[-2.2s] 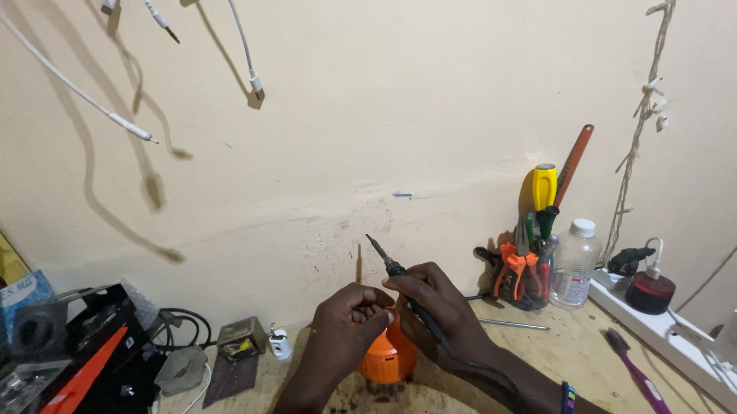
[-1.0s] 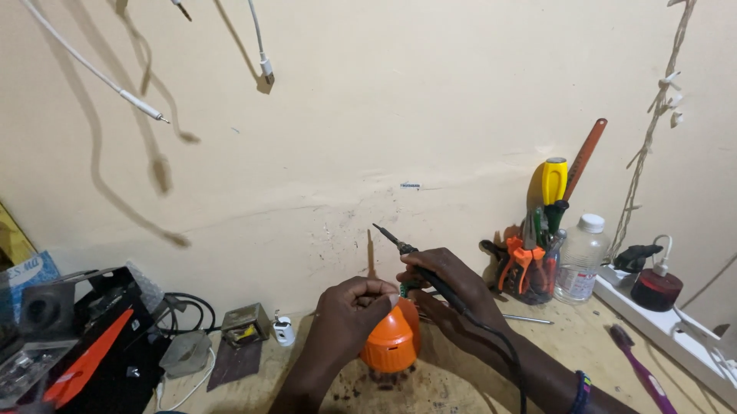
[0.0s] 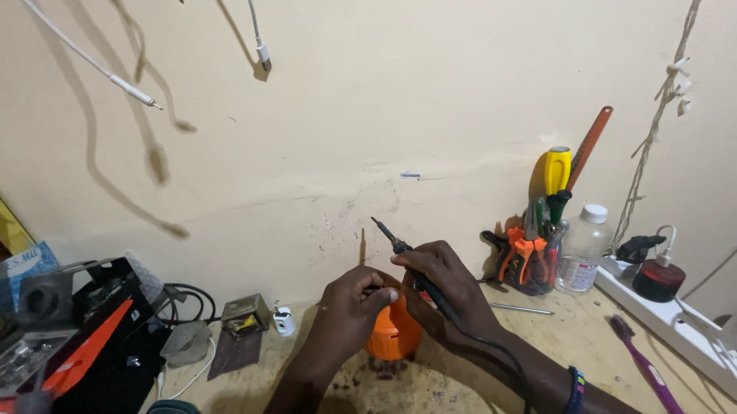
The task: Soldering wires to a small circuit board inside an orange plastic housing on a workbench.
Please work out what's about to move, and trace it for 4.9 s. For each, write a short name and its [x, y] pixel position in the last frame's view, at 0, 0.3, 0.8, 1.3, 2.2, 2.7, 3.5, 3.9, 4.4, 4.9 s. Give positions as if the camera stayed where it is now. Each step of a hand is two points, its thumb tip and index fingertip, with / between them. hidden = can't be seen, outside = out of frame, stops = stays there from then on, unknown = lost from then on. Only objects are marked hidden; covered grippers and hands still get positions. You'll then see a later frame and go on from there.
black soldering iron: [417, 271] [420, 265] [432, 250] [428, 259] [426, 261] [422, 264] [421, 267] [420, 261] [456, 246] [436, 263]
small green circuit board: hidden hidden [414, 284] [409, 281] [407, 277] [406, 276] [405, 275] [405, 273] [404, 273] [397, 272]
left hand: [393, 289]/[391, 300] [391, 288]/[400, 293] [392, 286]/[396, 282] [394, 283]/[402, 284] [396, 286]/[399, 277] [397, 287]/[396, 269] [396, 286]/[404, 279] [396, 286]/[402, 258] [392, 284]/[398, 253] [390, 283]/[399, 247]
right hand: [406, 287]/[392, 260] [404, 291]/[398, 257] [418, 281]/[410, 238] [423, 273]/[406, 247] [423, 270]/[402, 250] [420, 272]/[399, 252] [419, 272]/[397, 253] [417, 272]/[400, 247] [441, 252]/[436, 230] [423, 269]/[409, 250]

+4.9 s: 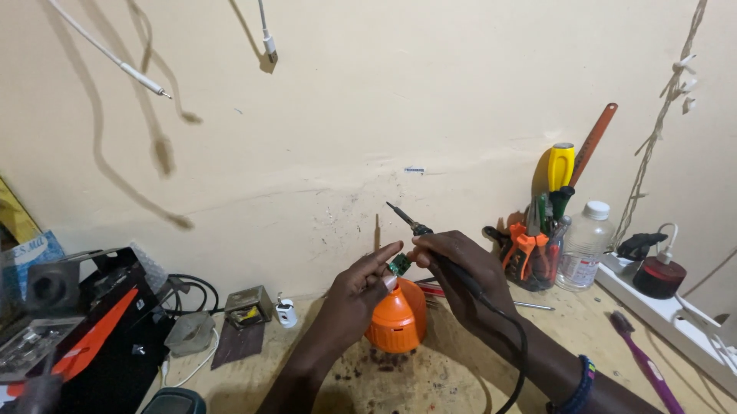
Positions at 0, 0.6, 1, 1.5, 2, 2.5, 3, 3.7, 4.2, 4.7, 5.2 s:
black soldering iron: [439, 255] [472, 244] [480, 256] [472, 271] [471, 276] [468, 278] [465, 281] [466, 285] stops
right hand: [426, 261]/[413, 242] [452, 243]/[444, 232] [459, 255]/[456, 252] [445, 272]/[442, 265] [446, 279]/[439, 272] [448, 279]/[437, 276] [448, 282]/[437, 281] [447, 281]/[436, 283] [443, 288]/[434, 283] stops

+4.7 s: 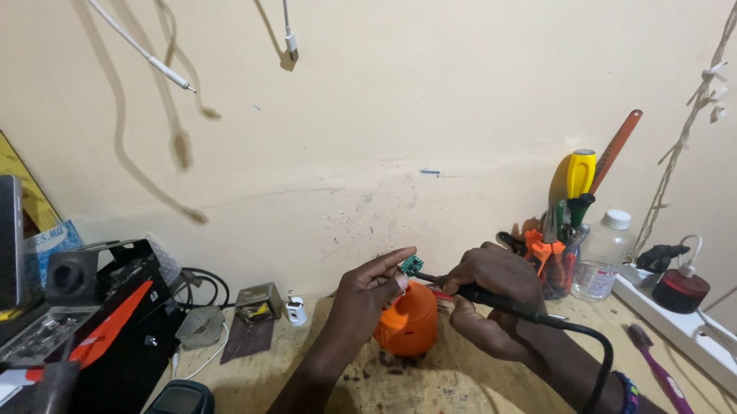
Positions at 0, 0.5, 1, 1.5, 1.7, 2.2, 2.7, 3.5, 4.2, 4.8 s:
black soldering iron: [479, 293] [482, 293] [481, 293] [478, 295] [478, 296] [478, 297] [480, 292] [469, 251] [450, 259] [447, 262]
right hand: [460, 295]/[450, 292] [464, 294]/[451, 290] [460, 292]/[448, 289] [460, 297]/[449, 293] [461, 297]/[449, 293] [460, 297]/[449, 294] [461, 288]/[449, 288] [453, 256]/[447, 235] [434, 267]/[422, 242] [435, 266]/[421, 245]

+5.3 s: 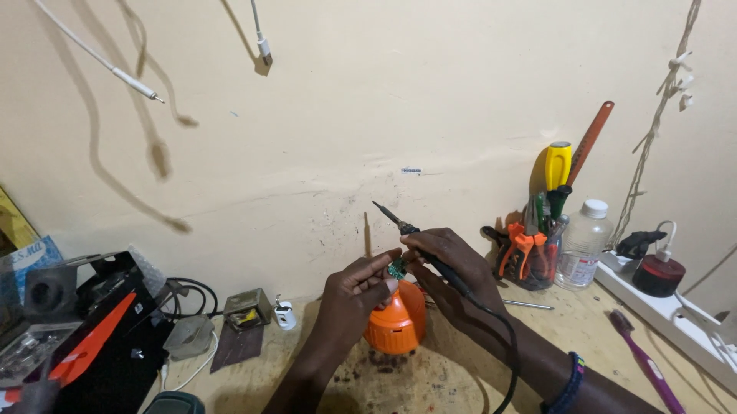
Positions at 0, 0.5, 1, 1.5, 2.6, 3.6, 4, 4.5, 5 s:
black soldering iron: [427, 254] [427, 251] [426, 252] [473, 251] [463, 284] [455, 291] stops
small green circuit board: [397, 269] [399, 269] [399, 269] [395, 262] [389, 257] stops
right hand: [413, 263]/[402, 239] [415, 263]/[404, 238] [415, 262]/[402, 238] [451, 246]/[443, 237] [438, 282]/[435, 273] [435, 288]/[426, 285] [437, 288]/[426, 285] [434, 291]/[427, 288] [437, 282]/[428, 283]

